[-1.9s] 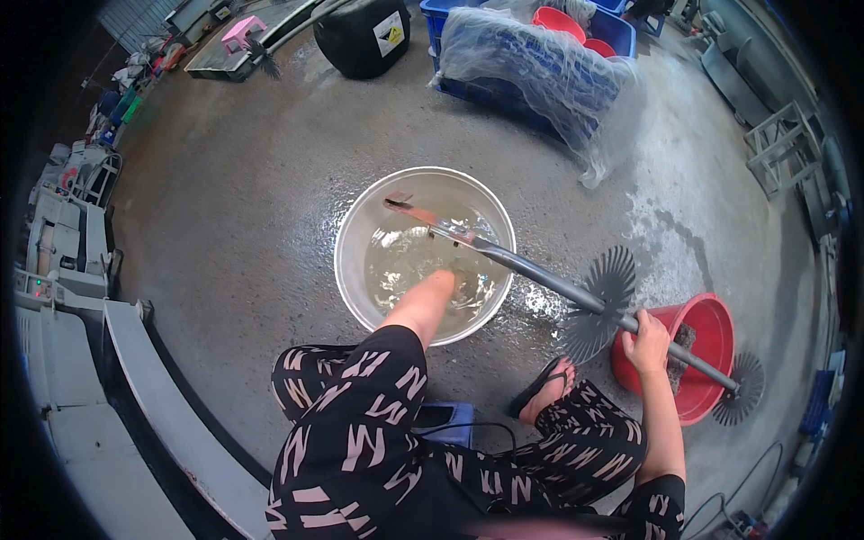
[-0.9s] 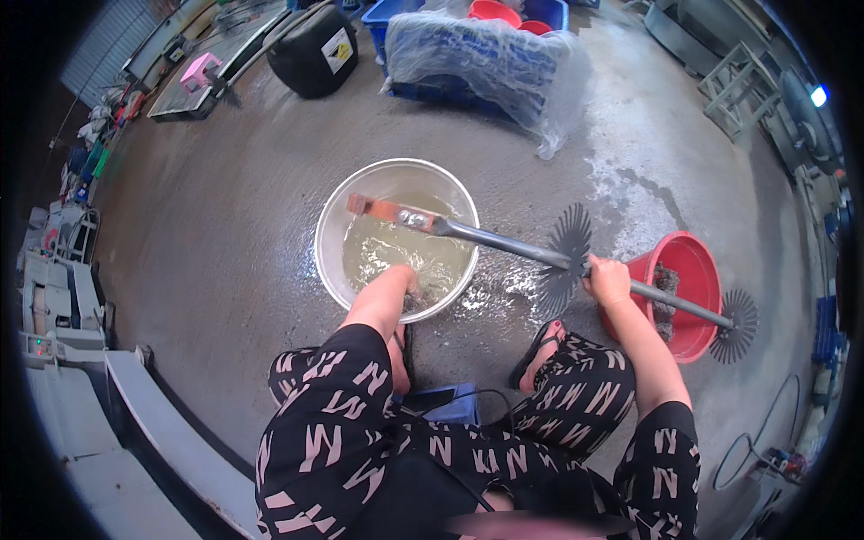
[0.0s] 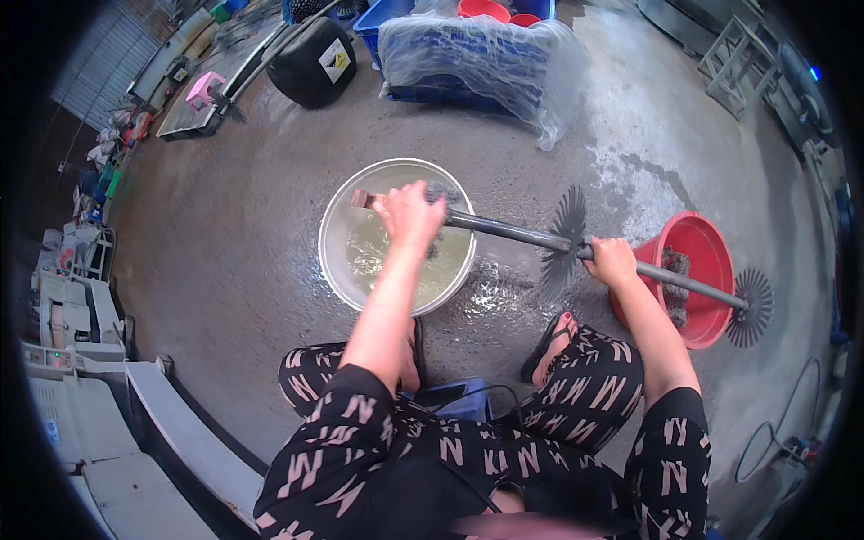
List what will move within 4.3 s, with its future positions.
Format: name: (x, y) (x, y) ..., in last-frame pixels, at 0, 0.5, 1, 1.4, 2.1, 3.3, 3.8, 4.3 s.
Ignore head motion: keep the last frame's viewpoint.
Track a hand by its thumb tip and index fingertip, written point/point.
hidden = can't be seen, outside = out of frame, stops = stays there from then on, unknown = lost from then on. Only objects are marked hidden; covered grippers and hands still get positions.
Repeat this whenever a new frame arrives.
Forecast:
gray steel wool scrubber: (435, 207) (413, 213) (407, 240) (394, 238) (400, 201) (421, 201) (427, 199) (410, 189)
left hand: (456, 201)/(441, 198) (414, 222)/(400, 212) (407, 248)/(397, 236) (395, 240)/(382, 232) (402, 204)/(389, 190) (421, 205)/(415, 189) (421, 205)/(423, 188) (409, 188)/(404, 175)

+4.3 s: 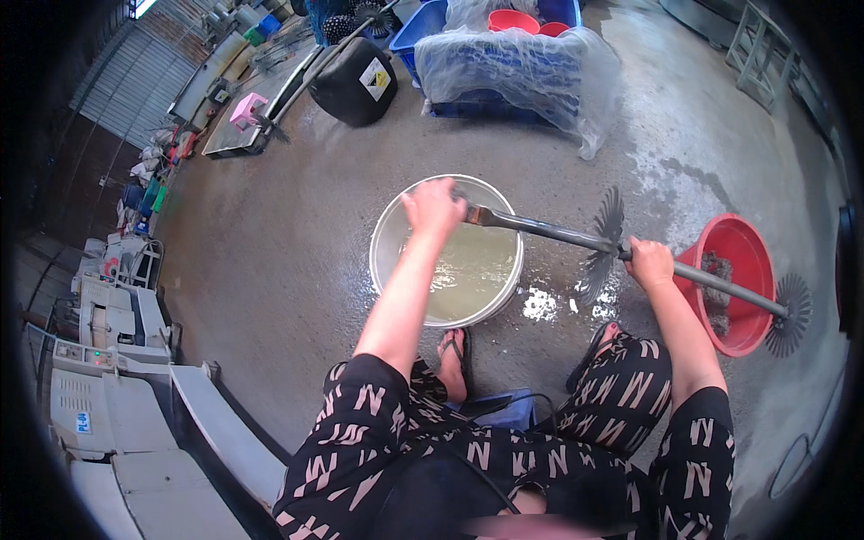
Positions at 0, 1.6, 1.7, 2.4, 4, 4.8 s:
long gray metal rod with finned discs and copper tip: (605, 246) (603, 245) (603, 244) (604, 245) (615, 236) (621, 237)
gray steel wool scrubber: (458, 202) (461, 302) (461, 300) (434, 199) (435, 212) (520, 213)
left hand: (457, 202)/(451, 188) (461, 295)/(460, 281) (462, 310)/(463, 294) (444, 199)/(429, 190) (448, 213)/(437, 204) (518, 217)/(511, 205)

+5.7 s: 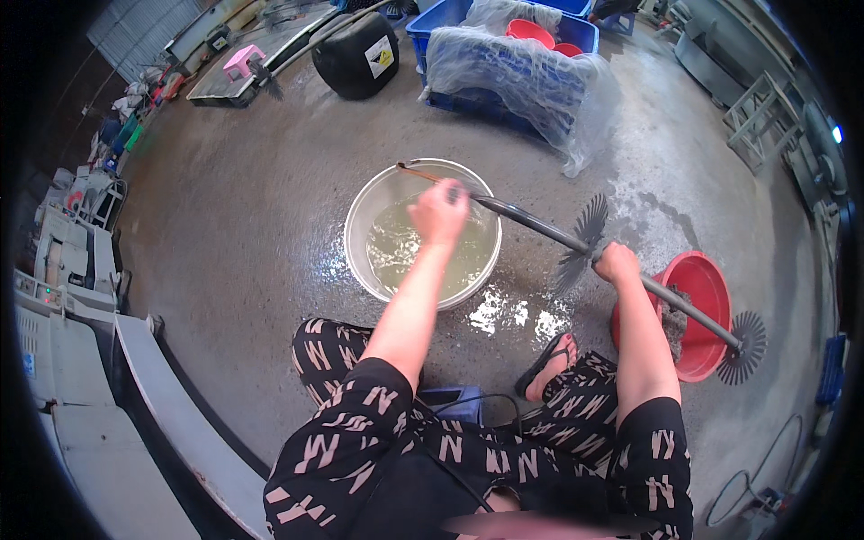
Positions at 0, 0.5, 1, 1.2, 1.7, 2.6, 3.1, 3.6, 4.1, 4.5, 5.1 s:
gray steel wool scrubber: (455, 194) (433, 182) (415, 181) (463, 214) (436, 262) (448, 183) (440, 197) (441, 193) (433, 230) (426, 213) (399, 212)
left hand: (467, 192)/(460, 187) (445, 182)/(437, 175) (431, 184)/(422, 178) (457, 220)/(453, 209) (449, 258)/(450, 241) (445, 185)/(440, 173) (440, 209)/(434, 199) (440, 198)/(432, 189) (433, 218)/(423, 213) (432, 218)/(424, 205) (411, 202)/(412, 186)

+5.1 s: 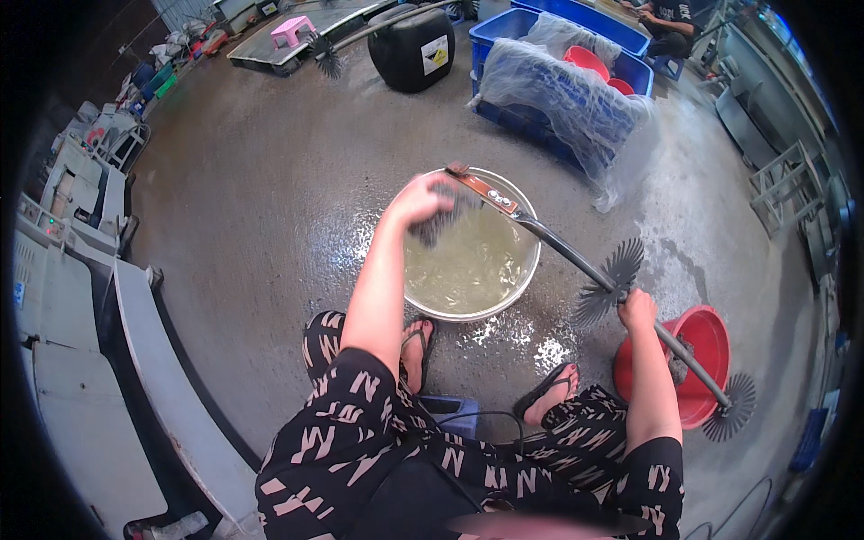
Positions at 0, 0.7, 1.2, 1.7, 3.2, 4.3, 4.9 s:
gray steel wool scrubber: (437, 216) (455, 169) (451, 159) (468, 181) (466, 277) (514, 215) (468, 252)
left hand: (452, 208)/(455, 192) (462, 162)/(455, 151) (450, 151)/(442, 140) (475, 182)/(467, 170) (471, 285)/(482, 266) (523, 220)/(520, 208) (462, 260)/(463, 248)

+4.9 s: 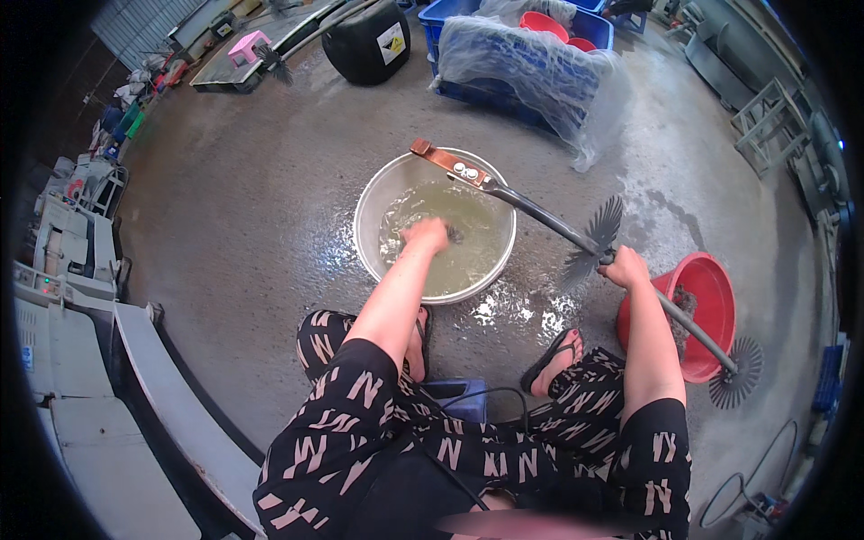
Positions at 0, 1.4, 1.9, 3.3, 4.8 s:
gray steel wool scrubber: (450, 234) (453, 168) (454, 169) (456, 146) (445, 137)
left hand: (444, 243)/(444, 231) (443, 161)/(444, 152) (457, 180)/(459, 165) (461, 148)/(456, 143) (451, 143)/(448, 136)

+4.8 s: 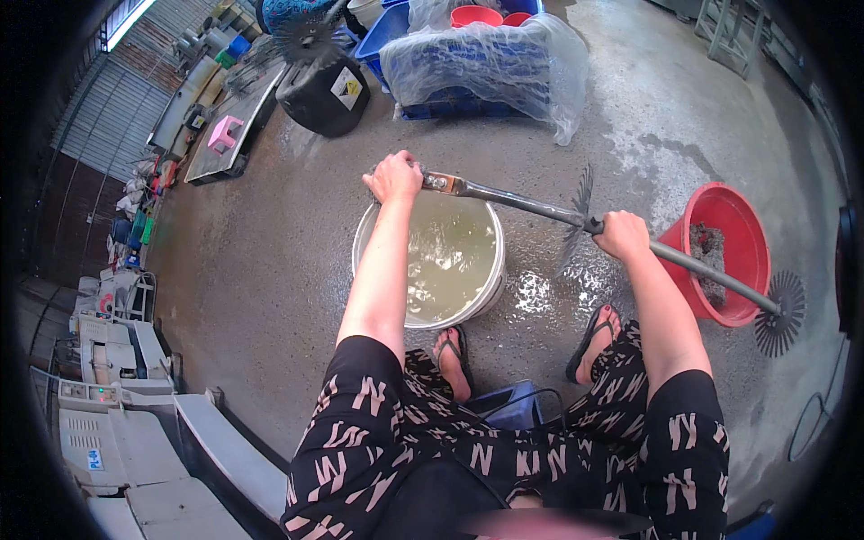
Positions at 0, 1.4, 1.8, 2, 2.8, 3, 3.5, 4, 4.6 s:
gray steel wool scrubber: (412, 167) (430, 176) (435, 172) (449, 181) (447, 209) (423, 235) (463, 227) (464, 224) (471, 214)
left hand: (419, 171)/(415, 166) (435, 175)/(430, 169) (444, 176)/(440, 170) (455, 182)/(452, 177) (458, 213)/(455, 206) (434, 231)/(430, 228) (455, 198)/(457, 200) (458, 200)/(463, 199) (452, 187)/(460, 187)

